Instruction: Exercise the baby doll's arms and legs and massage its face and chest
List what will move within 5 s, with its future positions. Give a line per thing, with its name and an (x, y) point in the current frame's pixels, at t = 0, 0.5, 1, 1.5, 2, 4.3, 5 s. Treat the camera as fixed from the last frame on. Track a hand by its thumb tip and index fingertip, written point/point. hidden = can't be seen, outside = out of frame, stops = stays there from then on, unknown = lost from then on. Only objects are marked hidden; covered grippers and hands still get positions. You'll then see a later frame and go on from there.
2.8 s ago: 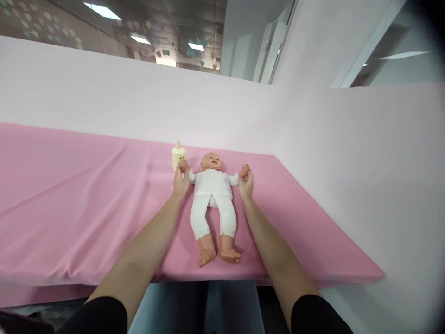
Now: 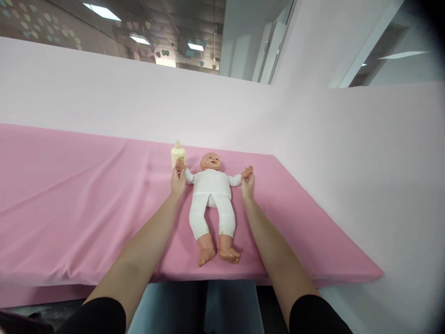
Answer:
right hand: (242, 176)/(248, 167) (232, 177)/(236, 167) (239, 176)/(245, 166) (231, 178)/(234, 167) (241, 176)/(246, 166) (246, 177)/(252, 171) (228, 184)/(223, 171)

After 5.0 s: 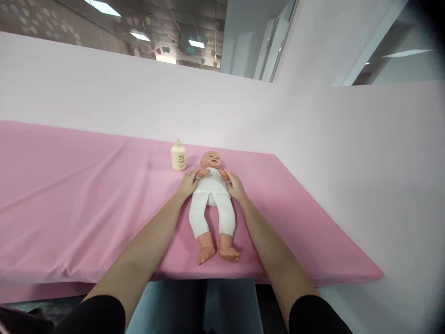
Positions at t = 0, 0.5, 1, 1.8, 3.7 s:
left hand: (198, 179)/(201, 171) (196, 175)/(196, 168) (180, 170)/(179, 169) (191, 173)/(190, 166) (198, 175)/(197, 172)
right hand: (228, 183)/(223, 169) (229, 179)/(231, 167) (241, 176)/(249, 167) (232, 177)/(236, 165) (231, 176)/(235, 164)

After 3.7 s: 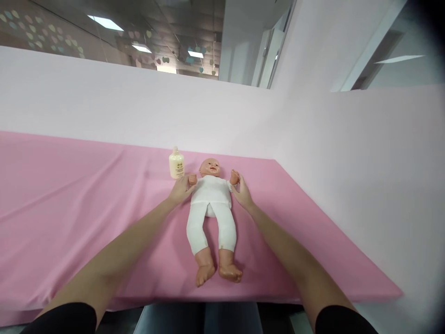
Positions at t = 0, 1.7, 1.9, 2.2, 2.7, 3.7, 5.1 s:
left hand: (196, 184)/(196, 180) (195, 195)/(199, 187) (196, 183)/(197, 173) (197, 171)/(196, 166) (196, 179)/(197, 170) (197, 168)/(196, 172) (197, 170)/(196, 173)
right hand: (231, 185)/(235, 172) (230, 196)/(225, 186) (228, 186)/(229, 173) (225, 172)/(227, 167) (228, 180)/(231, 170) (229, 171)/(227, 176) (231, 171)/(229, 173)

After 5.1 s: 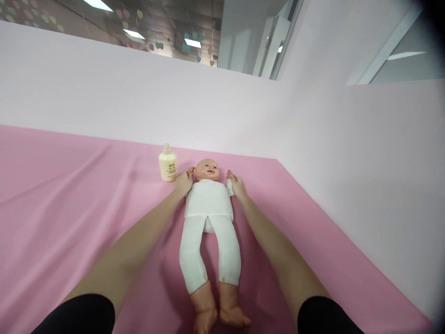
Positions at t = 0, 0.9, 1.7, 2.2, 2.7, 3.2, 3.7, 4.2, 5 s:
left hand: (192, 172)/(191, 175) (190, 178)/(189, 171) (190, 192)/(192, 182) (190, 173)/(190, 170) (184, 171)/(185, 169) (189, 196)/(192, 185) (184, 171)/(186, 175) (191, 195)/(193, 184) (185, 171)/(186, 174)
right hand: (230, 174)/(228, 176) (228, 187)/(231, 176) (229, 198)/(230, 185) (230, 180)/(231, 173) (236, 177)/(238, 172) (229, 200)/(228, 190) (232, 174)/(230, 176) (228, 199)/(230, 187) (233, 174)/(232, 174)

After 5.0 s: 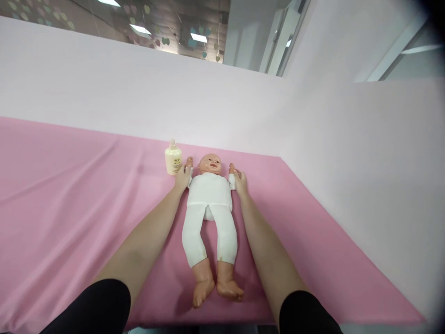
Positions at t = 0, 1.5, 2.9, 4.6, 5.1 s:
right hand: (235, 170)/(234, 170) (233, 176)/(238, 168) (232, 177)/(237, 171) (233, 242)/(228, 243) (236, 273)/(227, 269)

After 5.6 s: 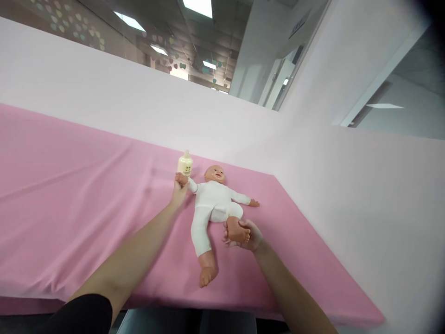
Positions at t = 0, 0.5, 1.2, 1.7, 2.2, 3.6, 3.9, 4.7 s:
left hand: (190, 183)/(186, 176) (205, 197)/(208, 189) (179, 178)/(178, 177) (206, 197)/(210, 191) (190, 182)/(186, 176) (182, 178)/(180, 175) (180, 179)/(178, 177) (205, 197)/(210, 191)
right hand: (236, 222)/(225, 226) (232, 203)/(225, 208) (239, 246)/(226, 248) (238, 203)/(232, 211) (245, 230)/(228, 235) (241, 234)/(228, 241) (243, 247)/(228, 246) (237, 200)/(231, 207)

